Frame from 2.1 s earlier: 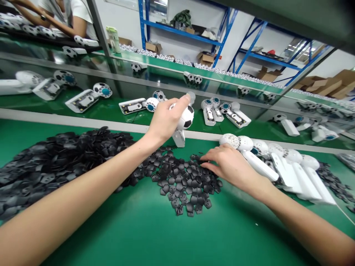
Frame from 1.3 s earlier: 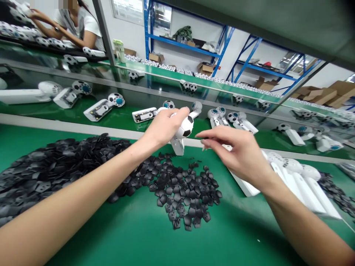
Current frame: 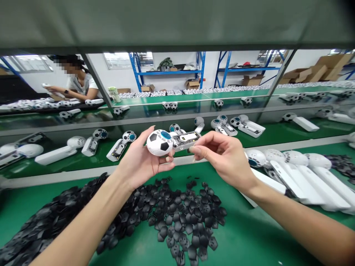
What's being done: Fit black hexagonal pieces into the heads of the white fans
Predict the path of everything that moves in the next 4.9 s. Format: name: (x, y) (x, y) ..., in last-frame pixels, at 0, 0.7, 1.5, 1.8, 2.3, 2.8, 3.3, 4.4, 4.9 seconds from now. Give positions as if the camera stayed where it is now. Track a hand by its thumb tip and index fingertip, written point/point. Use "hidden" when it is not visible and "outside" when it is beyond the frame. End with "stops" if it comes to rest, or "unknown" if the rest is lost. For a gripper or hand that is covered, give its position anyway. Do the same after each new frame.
white soccer-ball fan: (171, 142) (174, 133) (169, 134) (165, 134) (168, 136) (171, 135) (187, 142) hidden hidden
black hexagonal piece: (191, 151) (186, 156) hidden hidden hidden hidden hidden hidden hidden
black hexagonal piece: hidden hidden hidden hidden (193, 179) (187, 158) (183, 164) hidden hidden
left hand: (159, 126)/(170, 140) (173, 142)/(185, 146) (182, 147)/(177, 146) (176, 142)/(172, 139) (180, 143)/(175, 132) (167, 138)/(167, 131) (179, 160)/(173, 138) unknown
right hand: (186, 148)/(195, 151) (180, 156)/(191, 161) (190, 152)/(185, 157) (200, 178)/(196, 179) (204, 181)/(204, 189) (186, 160)/(182, 161) (181, 166)/(183, 162) unknown

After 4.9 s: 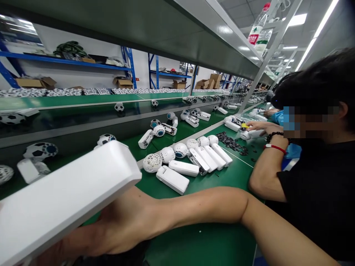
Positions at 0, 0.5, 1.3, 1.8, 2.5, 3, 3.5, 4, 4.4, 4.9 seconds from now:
white soccer-ball fan: hidden (100, 213) (124, 155) stops
white soccer-ball fan: hidden hidden (16, 188) (29, 171) (57, 203) (61, 212) (64, 213) (45, 220) (38, 217) (46, 214)
black hexagonal piece: hidden hidden hidden hidden (105, 198) (70, 190) (70, 200) (57, 194) (48, 190) (62, 187)

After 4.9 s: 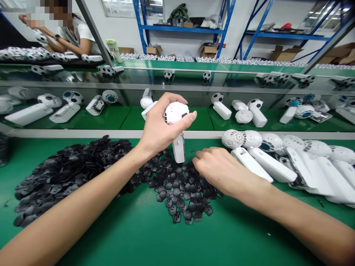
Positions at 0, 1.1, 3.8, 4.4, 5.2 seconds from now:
white soccer-ball fan: (177, 129) (193, 155) (197, 160) (176, 126) (172, 127)
black hexagonal piece: hidden (197, 138) (190, 140) (181, 117) (180, 122)
black hexagonal piece: hidden hidden hidden (191, 162) (192, 146)
left hand: (196, 113)/(185, 107) (194, 116)/(190, 120) (201, 118)/(195, 125) (190, 115)/(184, 109) (183, 106)/(181, 111)
right hand: (213, 165)/(205, 173) (208, 140)/(201, 147) (175, 147)/(191, 134) (194, 161)/(190, 162) (188, 148)/(189, 147)

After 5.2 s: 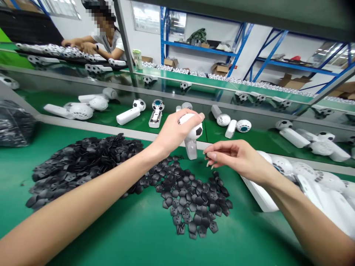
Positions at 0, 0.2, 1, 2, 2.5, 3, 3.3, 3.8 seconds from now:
white soccer-ball fan: (191, 135) (191, 134) (203, 146) (203, 176) (196, 133) (190, 132) (189, 133) (186, 130)
black hexagonal piece: (207, 156) (205, 158) (225, 147) (209, 127) (203, 119) (197, 127) (198, 130) (194, 127)
black hexagonal piece: hidden hidden hidden hidden hidden hidden (199, 175) (208, 165)
left hand: (205, 118)/(200, 121) (206, 117)/(201, 122) (214, 130)/(212, 144) (223, 174)/(220, 181) (212, 105)/(203, 129) (196, 101)/(191, 121) (198, 105)/(192, 122) (199, 106)/(182, 137)
right hand: (204, 157)/(203, 156) (202, 166)/(201, 158) (221, 150)/(229, 154) (211, 193)/(226, 171) (200, 158)/(205, 166) (195, 176)/(195, 178) (209, 175)/(202, 179) (212, 164)/(210, 171)

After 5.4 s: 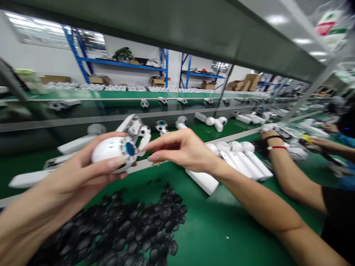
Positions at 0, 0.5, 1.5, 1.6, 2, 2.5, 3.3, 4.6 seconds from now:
white soccer-ball fan: (119, 146) (124, 148) (104, 143) (98, 143) (92, 141) (98, 138) (104, 142) (128, 151)
black hexagonal piece: hidden (141, 163) (131, 165) hidden hidden hidden hidden hidden
left hand: (126, 152)/(126, 140) (151, 170)/(140, 152) (130, 157)/(122, 156) (124, 153)/(118, 153) (123, 149)/(115, 140) (102, 149)/(83, 139) (113, 149)/(94, 147) (121, 170)/(114, 146)
right hand: (145, 162)/(142, 157) (132, 171)/(139, 158) (135, 165)/(126, 166) (139, 164)/(130, 168) (137, 207)/(133, 205) (137, 181)/(132, 182) (149, 193)/(142, 196) (120, 187)/(137, 185)

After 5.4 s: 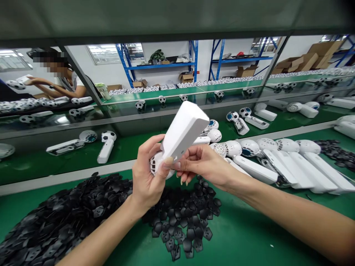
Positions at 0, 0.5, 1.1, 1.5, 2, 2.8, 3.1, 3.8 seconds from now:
white soccer-ball fan: (177, 142) (187, 152) (173, 130) (162, 129) (169, 137) stops
white soccer-ball fan: (169, 144) (169, 144) (169, 144) (220, 135) (220, 133) (147, 140) (152, 143) (161, 145)
black hexagonal piece: hidden hidden hidden hidden hidden hidden (180, 192) (169, 170)
left hand: (169, 159)/(164, 137) (173, 164)/(175, 144) (168, 134)/(163, 128) (165, 135)/(161, 130) (197, 144)/(197, 135) (163, 125)/(142, 118) (162, 125)/(148, 123) (174, 138)/(165, 131)
right hand: (167, 173)/(179, 170) (171, 190)/(172, 176) (162, 156)/(169, 150) (228, 136)/(228, 130) (229, 135)/(229, 122) (183, 187)/(179, 189) (185, 191)/(189, 193) (175, 170)/(168, 171)

